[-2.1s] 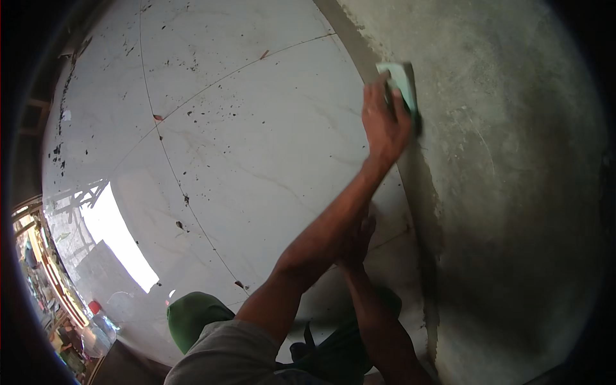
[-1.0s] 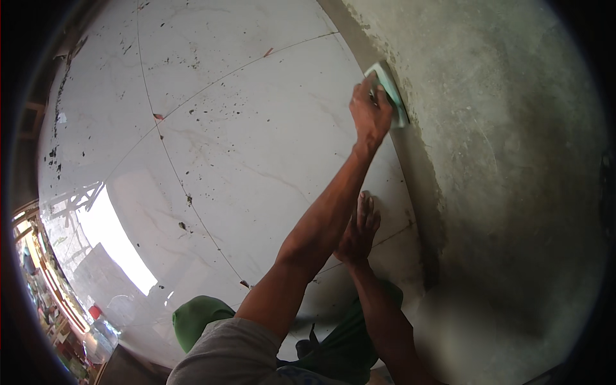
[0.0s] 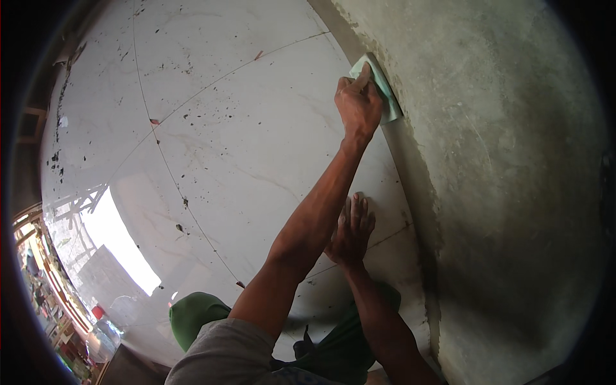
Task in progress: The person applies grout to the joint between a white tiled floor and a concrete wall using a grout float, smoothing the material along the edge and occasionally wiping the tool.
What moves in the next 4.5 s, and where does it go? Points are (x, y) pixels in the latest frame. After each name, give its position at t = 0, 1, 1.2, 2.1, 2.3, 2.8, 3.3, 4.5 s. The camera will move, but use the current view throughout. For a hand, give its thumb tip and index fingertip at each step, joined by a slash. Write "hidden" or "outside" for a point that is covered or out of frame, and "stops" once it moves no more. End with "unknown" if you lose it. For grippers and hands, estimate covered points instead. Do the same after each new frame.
mint green grout float: (381, 87) (377, 68) (349, 52) (385, 87) (354, 59) (394, 122) (368, 200) (367, 292)
left hand: (368, 80)/(366, 64) (365, 63)/(365, 49) (341, 49)/(340, 35) (373, 82)/(373, 66) (341, 53)/(344, 55) (385, 118)/(381, 105) (362, 198)/(358, 177) (361, 292)/(357, 271)
right hand: (330, 226)/(345, 201) (332, 227)/(347, 202) (325, 227)/(339, 201) (332, 226)/(347, 200) (322, 226)/(336, 199) (328, 227)/(343, 201) (332, 253)/(336, 233) (372, 317)/(389, 314)

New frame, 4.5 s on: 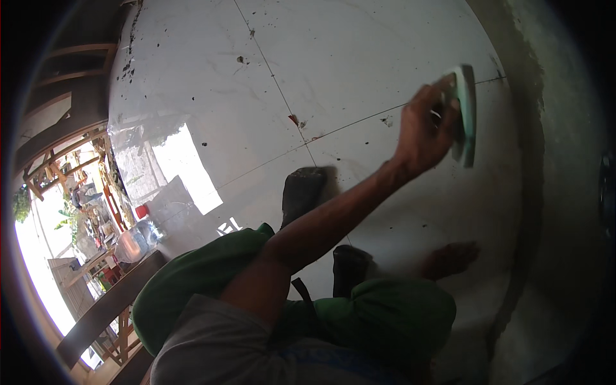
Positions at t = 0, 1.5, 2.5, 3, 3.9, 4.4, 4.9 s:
mint green grout float: (463, 114) (288, 263) (329, 260) (431, 162) (541, 124) (538, 157) (543, 162)
left hand: (455, 103)/(447, 80) (274, 255)/(287, 229) (327, 253)/(347, 231) (443, 146)/(467, 131) (534, 130)/(529, 106) (536, 146)/(532, 128) (535, 144)/(528, 121)
right hand: (454, 238)/(475, 238) (297, 131)/(293, 110) (464, 133)/(481, 119) (454, 209)/(475, 202) (459, 278)/(473, 282) stops

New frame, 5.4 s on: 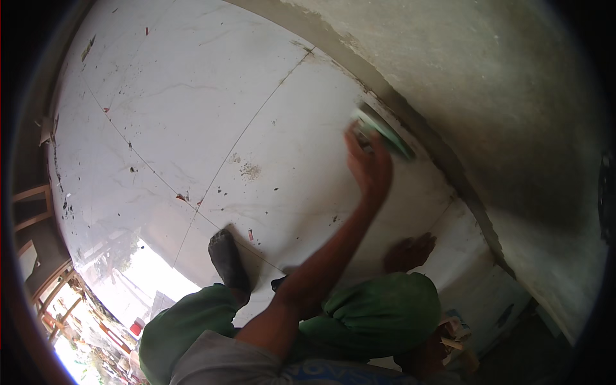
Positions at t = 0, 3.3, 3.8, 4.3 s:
mint green grout float: (383, 131) (351, 52) (317, 34) (334, 26)
left hand: (376, 126)/(363, 115) (326, 46)/(316, 38) (313, 39)/(301, 32) (317, 27)/(303, 19)

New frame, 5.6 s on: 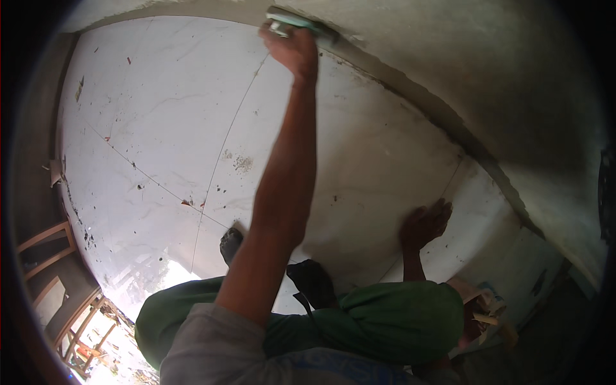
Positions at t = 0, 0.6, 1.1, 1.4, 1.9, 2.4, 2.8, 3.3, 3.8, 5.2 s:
mint green grout float: (300, 24) (372, 44) (353, 59) (337, 42) (363, 40) (307, 33) (353, 54) (323, 34) (357, 50) (252, 38)
left hand: (301, 28)/(283, 22) (367, 51)/(347, 42) (343, 56)/(329, 46) (327, 47)/(313, 41) (338, 43)/(323, 36) (308, 36)/(300, 30) (328, 51)/(316, 43) (317, 38)/(303, 33) (330, 45)/(314, 39) (251, 36)/(250, 33)

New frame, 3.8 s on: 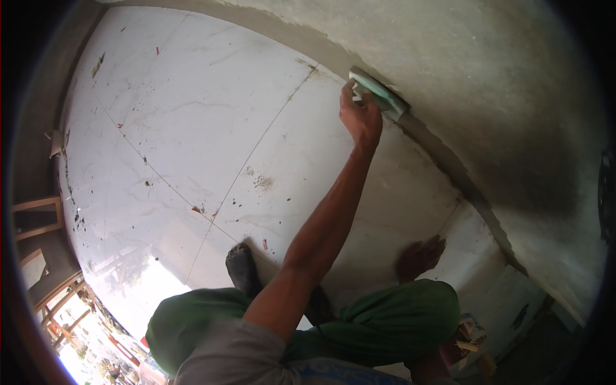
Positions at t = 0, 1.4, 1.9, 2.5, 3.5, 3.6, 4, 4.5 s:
mint green grout float: (378, 91) (279, 60) (313, 82) (351, 203) (284, 195) (320, 208) (389, 222) (423, 213)
left hand: (354, 83)/(340, 74) (279, 58)/(277, 54) (312, 84)/(312, 79) (357, 192)/(366, 187) (289, 187)/(298, 182) (322, 196)/(331, 192) (381, 217)/(379, 212) (321, 229)/(321, 221)
right hand: (419, 241)/(438, 234) (418, 238)/(437, 232) (418, 240)/(438, 234) (410, 240)/(430, 237) (425, 293)/(434, 292) (413, 283)/(420, 281) (353, 255)/(348, 235) (423, 219)/(424, 215)

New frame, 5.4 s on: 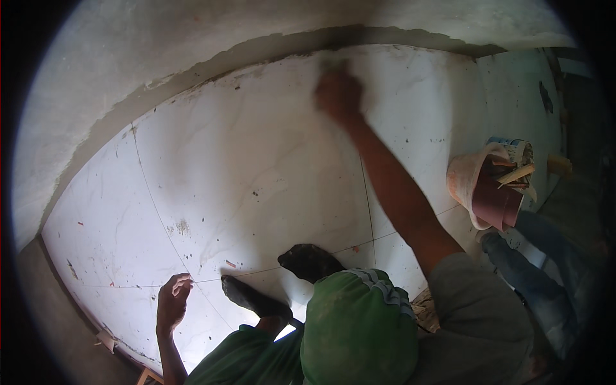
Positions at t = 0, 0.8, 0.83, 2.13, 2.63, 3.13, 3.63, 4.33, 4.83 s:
mint green grout float: (334, 67) (289, 56) (273, 63) (412, 19) (399, 37) (384, 41) (389, 24) (368, 36) (323, 50)
left hand: (185, 284)/(186, 278) (173, 276)/(173, 267) (171, 273)/(170, 264) (141, 276)/(140, 270) (150, 287)/(149, 280) (157, 286)/(157, 280) (149, 295)/(145, 287) (165, 272)/(164, 263) (158, 269)/(157, 260)
right hand: (325, 83)/(330, 75) (319, 57)/(326, 52) (306, 60)/(313, 52) (409, 26)/(408, 25) (403, 37)/(398, 37) (394, 42)/(396, 43) (395, 27)/(397, 31) (379, 33)/(380, 36) (319, 49)/(330, 48)

